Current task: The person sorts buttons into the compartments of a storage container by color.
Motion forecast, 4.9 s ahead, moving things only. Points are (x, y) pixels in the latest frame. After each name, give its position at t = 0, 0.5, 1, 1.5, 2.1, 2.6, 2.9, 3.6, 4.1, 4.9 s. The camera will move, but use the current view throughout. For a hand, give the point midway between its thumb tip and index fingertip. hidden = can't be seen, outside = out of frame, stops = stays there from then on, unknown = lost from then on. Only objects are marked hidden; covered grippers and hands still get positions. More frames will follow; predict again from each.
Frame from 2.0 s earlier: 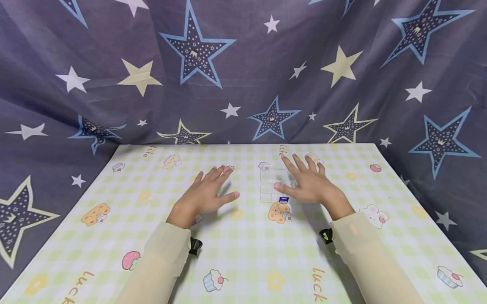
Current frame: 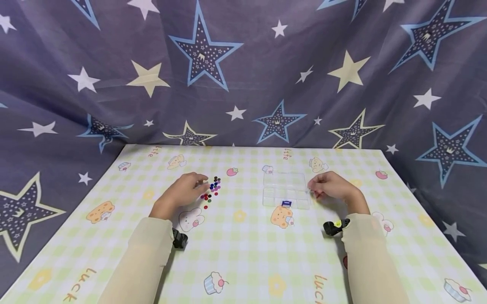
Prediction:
olive green button: hidden hidden hidden hidden (205, 189) (206, 188) (207, 187) (207, 186) (226, 179) (268, 184)
left hand: (204, 181) (207, 181) (204, 180) (198, 182) (197, 188) (199, 188) (198, 188) (198, 187) (219, 181) (260, 186)

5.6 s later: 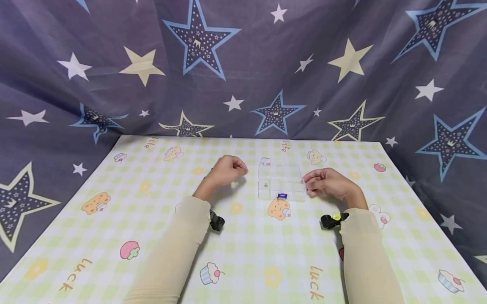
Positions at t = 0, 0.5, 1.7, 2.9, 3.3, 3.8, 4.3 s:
dark green button: hidden (205, 178) (205, 177) (205, 174) (208, 172) (222, 171) (241, 174)
left hand: (240, 170) (202, 167) (198, 177) (196, 175) (201, 173) (214, 173) (234, 176)

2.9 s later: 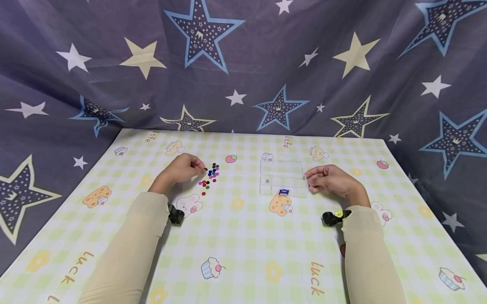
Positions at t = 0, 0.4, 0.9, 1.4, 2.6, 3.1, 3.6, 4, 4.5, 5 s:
dark green button: (206, 170) (210, 167) (223, 167) (243, 170) (266, 186) stops
left hand: (198, 170) (202, 169) (215, 169) (236, 172) (235, 168) (209, 162) (212, 166) (212, 166) (210, 165) (208, 162)

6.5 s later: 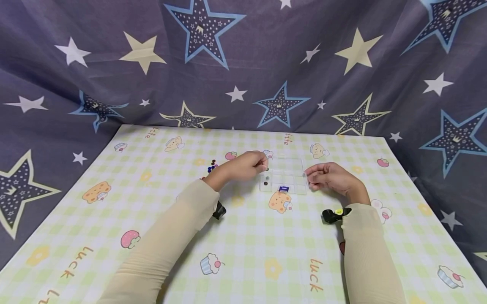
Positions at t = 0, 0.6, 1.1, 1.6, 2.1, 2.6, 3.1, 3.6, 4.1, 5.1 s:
green button: hidden hidden hidden hidden hidden hidden hidden (222, 165) (254, 167) (263, 173)
left hand: (258, 167) (259, 169) (244, 163) (210, 162) (204, 167) (206, 169) (207, 169) (215, 163) (245, 166) (243, 167)

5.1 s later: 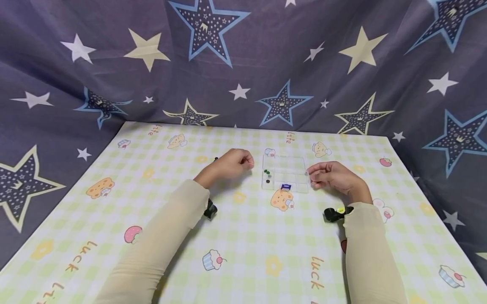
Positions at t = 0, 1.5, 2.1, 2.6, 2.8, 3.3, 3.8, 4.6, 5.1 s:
green button: hidden hidden hidden (222, 177) (234, 172) (258, 168) (271, 170) (267, 175) (267, 175)
left hand: (245, 165) (204, 181) (202, 181) (214, 176) (226, 172) (249, 168) (262, 170) (234, 163) (207, 168)

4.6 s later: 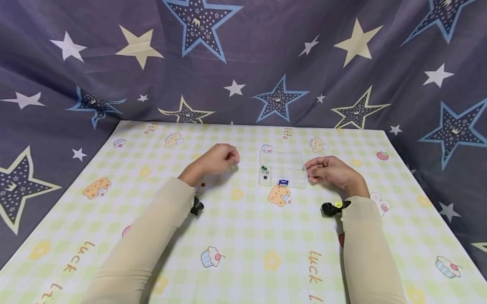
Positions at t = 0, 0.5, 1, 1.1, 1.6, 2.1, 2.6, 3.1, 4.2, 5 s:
pink button: hidden hidden hidden hidden hidden (215, 164) (238, 164) hidden (273, 179) (273, 179)
left hand: (231, 160) (204, 166) (204, 169) (204, 169) (204, 169) (208, 164) (231, 162) (258, 166) (260, 164) (210, 157)

